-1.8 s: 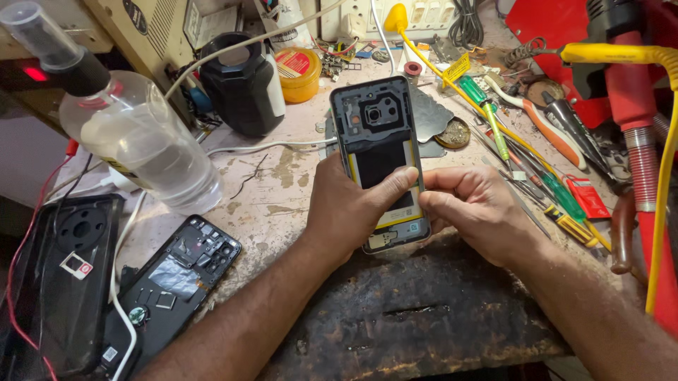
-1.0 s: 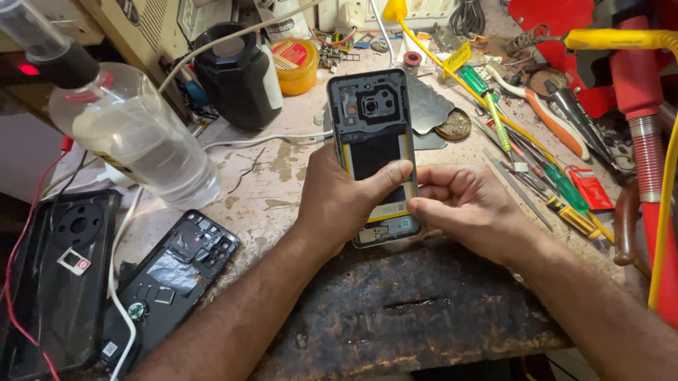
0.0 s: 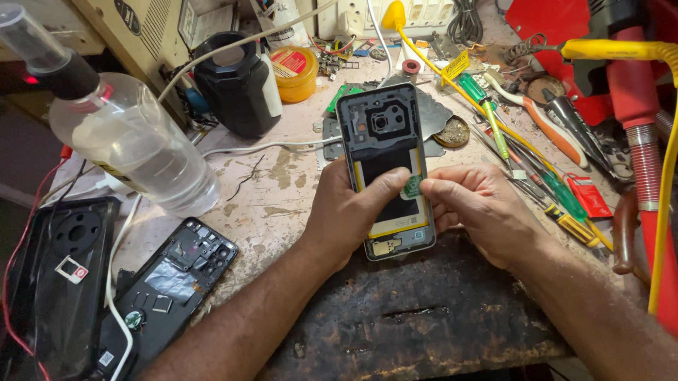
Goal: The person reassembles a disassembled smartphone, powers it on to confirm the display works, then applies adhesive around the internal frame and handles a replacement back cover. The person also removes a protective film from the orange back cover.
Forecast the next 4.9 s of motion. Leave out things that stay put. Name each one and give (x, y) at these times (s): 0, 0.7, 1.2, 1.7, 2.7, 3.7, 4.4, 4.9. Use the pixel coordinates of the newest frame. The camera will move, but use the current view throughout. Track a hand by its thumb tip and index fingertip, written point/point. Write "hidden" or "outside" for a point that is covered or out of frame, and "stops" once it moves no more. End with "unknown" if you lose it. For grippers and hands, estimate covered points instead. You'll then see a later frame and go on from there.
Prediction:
realme smartphone with exposed back: (388, 173) (402, 179) (394, 187) (418, 142) (434, 172) stops
left hand: (403, 175)/(407, 170) (411, 183)/(411, 171) (402, 170)/(405, 161) (418, 176)/(373, 91) (394, 168)/(396, 134) (391, 176)/(395, 143) stops
right hand: (428, 184)/(415, 202) (434, 173)/(429, 197) (427, 172)/(414, 187) (440, 195)/(423, 135) (479, 148)/(398, 170) (478, 148)/(397, 177) stops

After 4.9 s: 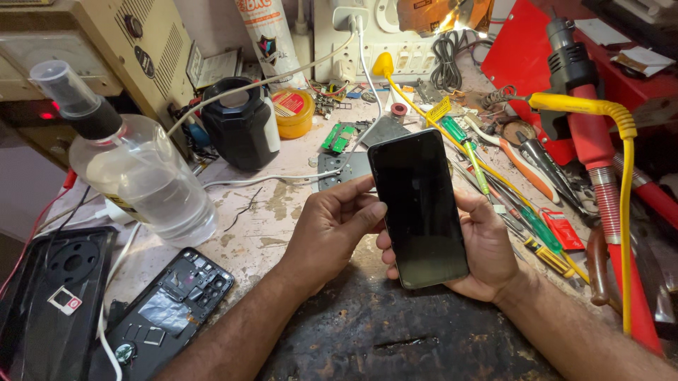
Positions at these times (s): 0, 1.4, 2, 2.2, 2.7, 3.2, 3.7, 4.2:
realme smartphone with exposed back: (420, 208) (419, 208) (419, 208) (419, 207) (386, 187) (385, 192) (387, 189) (406, 239)
left hand: (382, 210)/(386, 179) (382, 209)/(389, 180) (380, 205)/(388, 171) (381, 206)/(386, 174) (351, 180)/(356, 152) (348, 173)/(355, 165) (377, 206)/(356, 147) (396, 240)/(406, 190)
right hand: (460, 186)/(387, 212) (462, 187)/(388, 212) (462, 185)/(386, 206) (463, 180)/(385, 201) (406, 241)/(382, 208) (408, 244)/(384, 211) (409, 242)/(388, 211) (437, 234)/(424, 215)

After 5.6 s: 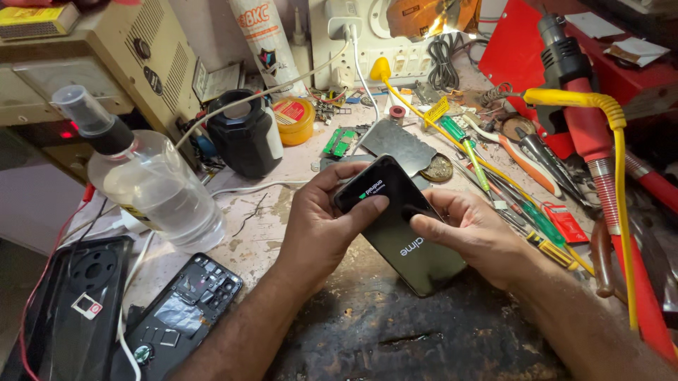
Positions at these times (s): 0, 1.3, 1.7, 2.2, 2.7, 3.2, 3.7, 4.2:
realme smartphone with exposed back: (403, 224) (411, 207) (369, 238) (361, 234) (361, 233) (360, 235) (368, 240) (372, 225)
left hand: (382, 202)/(376, 173) (400, 213)/(397, 175) (210, 172)/(338, 121) (197, 174)/(336, 119) (189, 165)/(336, 114) (196, 158)/(343, 109) (198, 165)/(348, 110) (198, 164)/(344, 111)
right hand: (418, 224)/(402, 214) (427, 219)/(425, 209) (374, 236)/(363, 238) (377, 233)/(370, 238) (382, 241)/(377, 243) (393, 248)/(393, 249) (383, 245)/(376, 242) (399, 227)/(392, 234)

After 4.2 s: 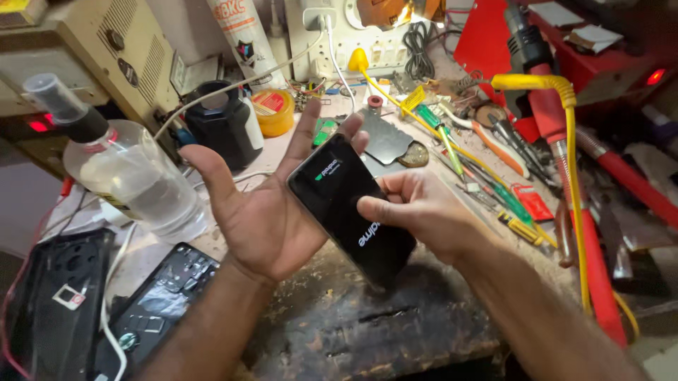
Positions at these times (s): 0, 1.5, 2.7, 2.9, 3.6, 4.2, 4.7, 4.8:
realme smartphone with exposed back: (352, 212) (372, 188) (375, 186) (407, 151) (382, 199) (364, 171) (361, 159) (366, 163)
left hand: (177, 153)/(318, 99) (227, 121)/(335, 75) (235, 130)/(337, 90) (354, 129)/(375, 137) (369, 182)/(369, 192) (188, 127)/(298, 65) (204, 129)/(319, 78) (218, 128)/(330, 83)
right hand: (377, 212)/(371, 220) (383, 188)/(374, 188) (386, 179)/(379, 184) (419, 143)/(406, 145) (427, 186)/(408, 168) (409, 154)/(389, 150) (403, 146)/(393, 152) (415, 151)/(398, 149)

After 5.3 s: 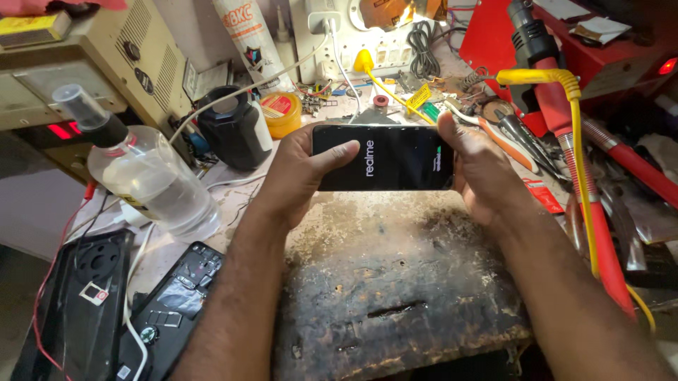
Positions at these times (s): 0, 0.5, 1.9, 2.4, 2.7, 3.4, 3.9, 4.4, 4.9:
realme smartphone with exposed back: (382, 158) (379, 176) (369, 161) (361, 164) (361, 167) (361, 173) (359, 178) (355, 184) (356, 184)
left hand: (353, 149)/(353, 133) (350, 149)/(352, 145) (344, 161)/(347, 140) (339, 161)/(342, 143) (338, 159)/(340, 146) (335, 161)/(336, 153) (323, 152)/(329, 143) (310, 148)/(319, 151) (290, 136)/(321, 151)
right hand: (450, 121)/(425, 123) (418, 174)/(404, 169) (400, 155)/(378, 164) (389, 162)/(370, 171) (391, 166)/(371, 174) (388, 169)/(370, 181) (391, 177)/(375, 187) (384, 181)/(369, 194) (389, 183)/(377, 195)

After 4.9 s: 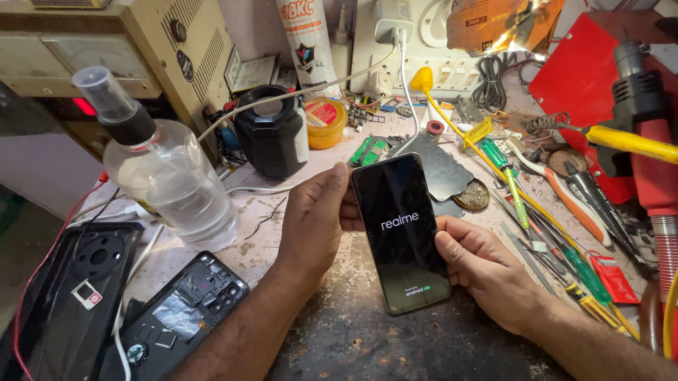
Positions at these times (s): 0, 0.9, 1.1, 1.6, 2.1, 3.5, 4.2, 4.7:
realme smartphone with exposed back: (402, 233) (402, 242) (418, 243) (412, 260) (401, 274) (410, 275) (420, 270) (420, 270)
grey and green adhesive tube: hidden hidden hidden hidden hidden hidden (452, 209) (482, 182)
left hand: (339, 168)/(370, 189) (388, 206)/(377, 182) (396, 216)/(390, 179) (352, 179)/(357, 145) (383, 320)/(399, 226) (407, 324)/(409, 227) (415, 234)/(414, 190) (418, 242)/(414, 186)
right hand: (438, 238)/(420, 247) (423, 270)/(409, 237) (485, 249)/(417, 231) (439, 311)/(433, 237) (424, 320)/(415, 254) (599, 226)/(601, 196) (492, 196)/(497, 174) (484, 186)/(460, 170)

